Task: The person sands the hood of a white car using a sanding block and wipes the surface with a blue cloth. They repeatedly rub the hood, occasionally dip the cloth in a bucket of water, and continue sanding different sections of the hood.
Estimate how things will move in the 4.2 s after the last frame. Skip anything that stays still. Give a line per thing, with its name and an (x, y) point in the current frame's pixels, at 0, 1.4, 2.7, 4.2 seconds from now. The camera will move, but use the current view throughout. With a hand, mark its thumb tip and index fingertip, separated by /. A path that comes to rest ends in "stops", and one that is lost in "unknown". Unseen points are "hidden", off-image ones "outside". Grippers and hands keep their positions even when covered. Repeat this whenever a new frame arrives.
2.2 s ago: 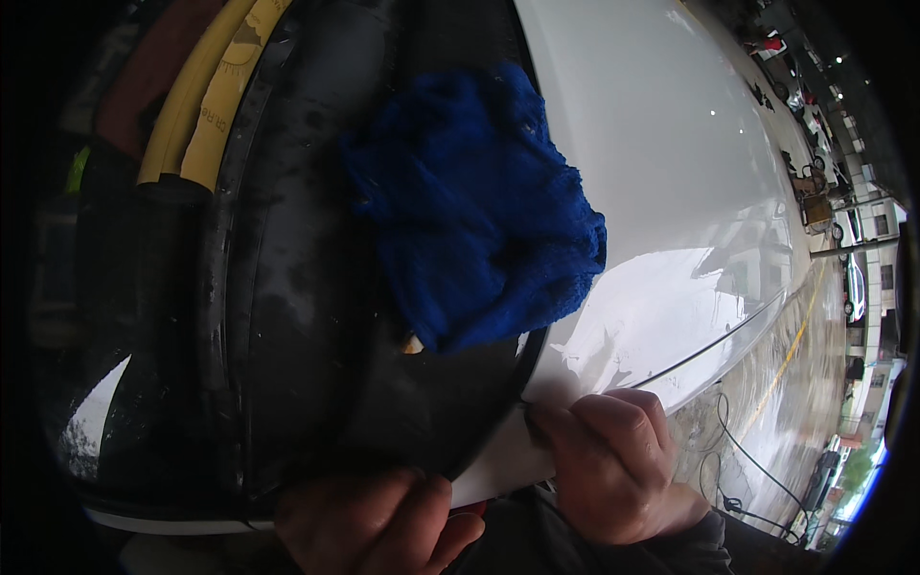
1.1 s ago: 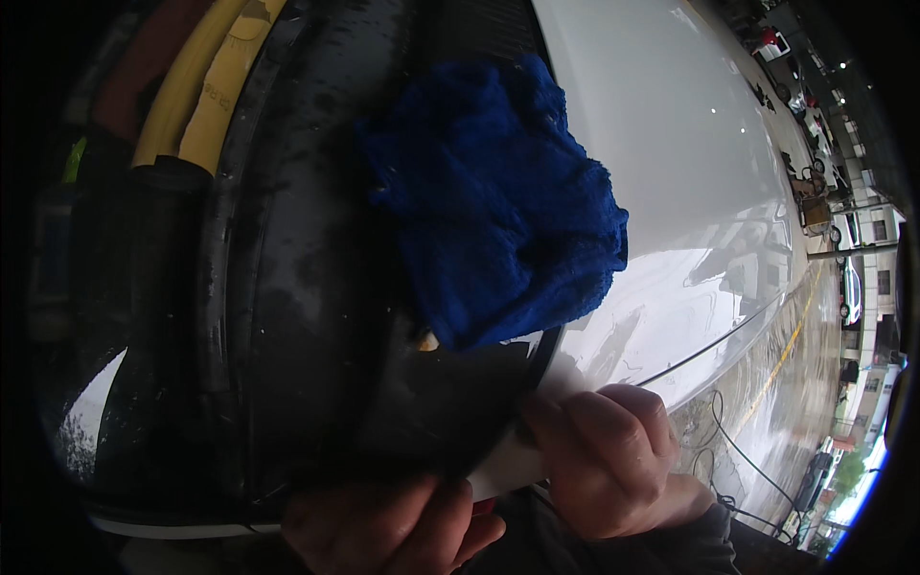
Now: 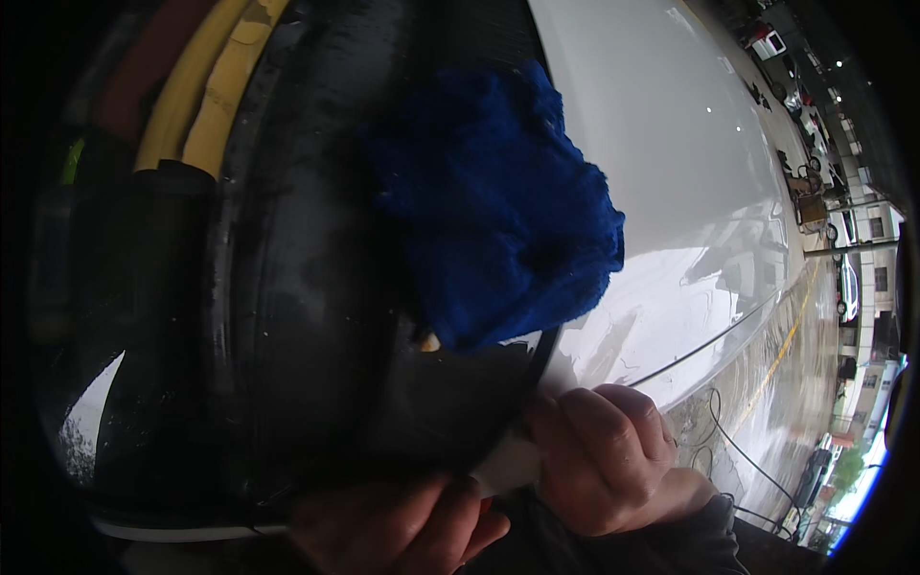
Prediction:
yellow and black sandpaper pad: (526, 430) (610, 443) (539, 441) (537, 436)
left hand: (493, 510)/(469, 489) (520, 456)/(512, 404) (525, 502)/(483, 476) (544, 503)/(510, 486)
right hand: (549, 432)/(534, 404) (615, 449)/(614, 428) (570, 442)/(549, 416) (562, 440)/(547, 417)

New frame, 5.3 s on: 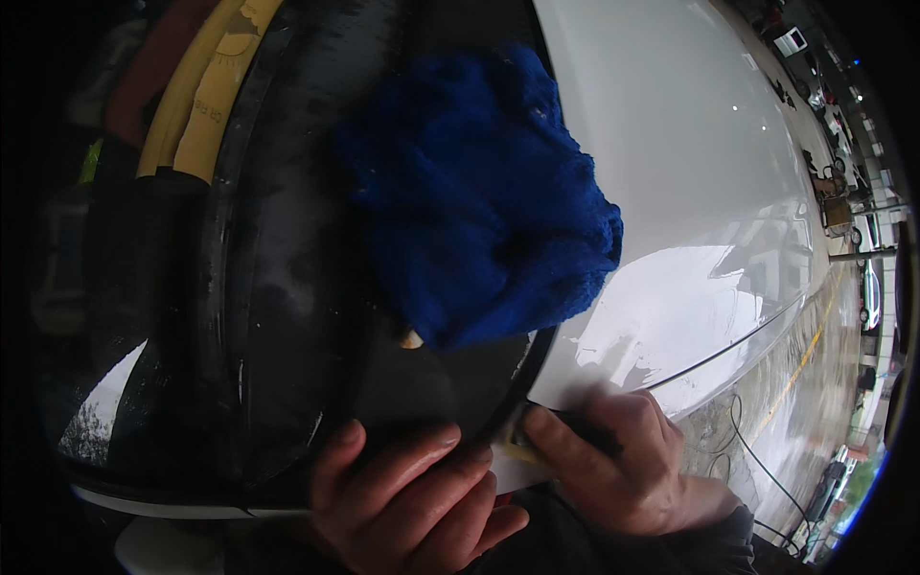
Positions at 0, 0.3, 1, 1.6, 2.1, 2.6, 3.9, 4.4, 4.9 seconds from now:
blue cloth: (482, 198) (482, 198) (482, 198) (509, 89) (506, 229) (466, 218) (538, 141) (487, 222) (487, 222)
yellow and black sandpaper pad: (523, 438) (527, 444) (530, 446) (494, 400) (563, 406) (546, 414) (650, 451) (680, 415) (591, 460)
left hand: (518, 503)/(479, 482) (521, 514)/(480, 493) (524, 517)/(480, 499) (570, 252)/(581, 182) (531, 343)/(514, 357) (502, 370)/(494, 358) (545, 279)/(564, 243) (495, 451)/(497, 402) (452, 447)/(464, 427)
right hand: (551, 438)/(523, 412) (565, 453)/(523, 417) (561, 449)/(525, 416) (547, 418)/(508, 385) (551, 425)/(528, 401) (557, 428)/(524, 398) (633, 457)/(659, 409) (652, 431)/(679, 401) (596, 454)/(596, 444)

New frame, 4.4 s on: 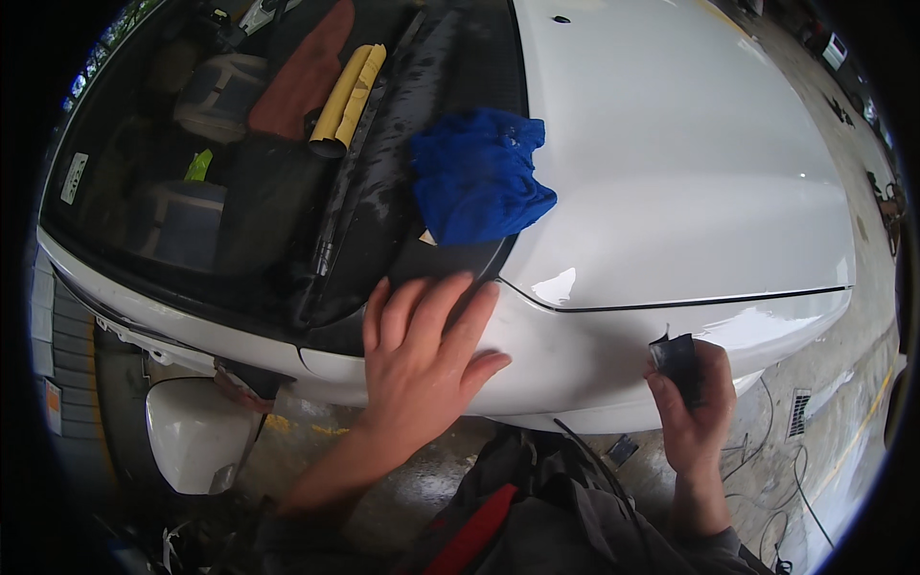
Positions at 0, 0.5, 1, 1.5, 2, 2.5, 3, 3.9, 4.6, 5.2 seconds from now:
yellow and black sandpaper pad: (676, 365) (566, 361) (538, 337) (526, 332) (512, 333) (511, 338) (513, 339) (503, 322) (509, 322) (515, 342)
left hand: (498, 358)/(491, 292) (460, 331)/(468, 309) (468, 359)/(468, 326) (476, 372)/(462, 331) (472, 346)/(468, 322) (471, 342)/(469, 323) (472, 344)/(467, 324) (469, 343)/(468, 322) (476, 345)/(468, 336) (473, 345)/(466, 339)
right hand: (648, 380)/(673, 350) (577, 368)/(560, 331) (547, 356)/(518, 311) (539, 359)/(517, 303) (531, 358)/(509, 310) (533, 361)/(510, 306) (530, 363)/(507, 306) (532, 344)/(508, 292) (536, 351)/(508, 300) (533, 357)/(509, 308)

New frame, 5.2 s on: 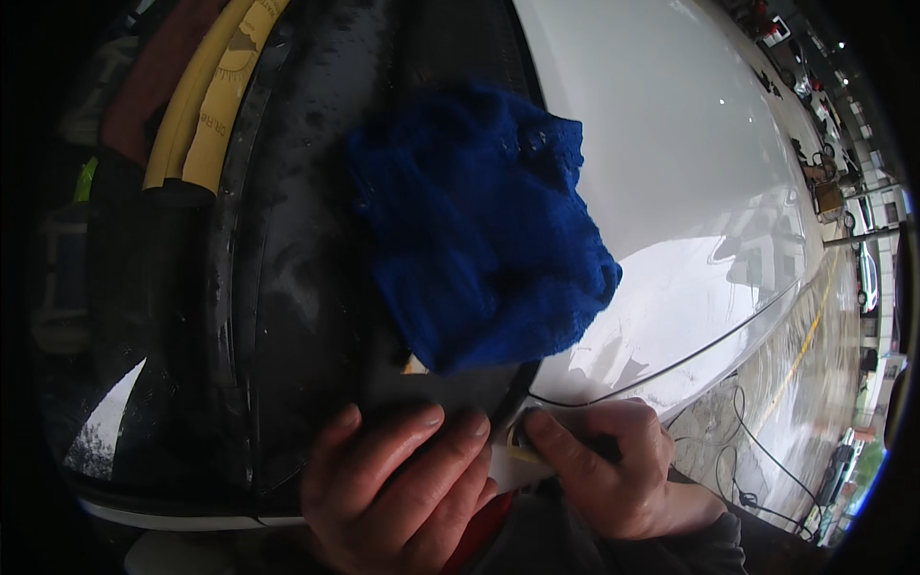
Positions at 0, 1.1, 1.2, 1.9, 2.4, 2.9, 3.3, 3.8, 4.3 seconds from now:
blue cloth: (482, 227) (482, 227) (482, 227) (355, 357) (301, 391) (239, 399) (247, 344) (224, 335) (232, 341)
yellow and black sandpaper pad: (529, 440) (511, 405) (515, 402) (645, 431) (582, 495) (588, 482) (629, 443) (596, 424) (604, 409)
left hand: (491, 476)/(471, 459) (446, 474)/(455, 454) (445, 473)/(457, 455) (437, 473)/(425, 490) (371, 493)/(362, 506) (275, 518)/(259, 522) (310, 453)/(279, 467) (289, 440)/(266, 452) (306, 445)/(280, 466)
right hand: (545, 441)/(522, 408) (546, 413)/(516, 377) (549, 412)/(522, 380) (639, 436)/(655, 399) (567, 513)/(602, 471) (587, 483)/(601, 477) (640, 440)/(647, 451) (577, 437)/(587, 408) (569, 419)/(583, 395)

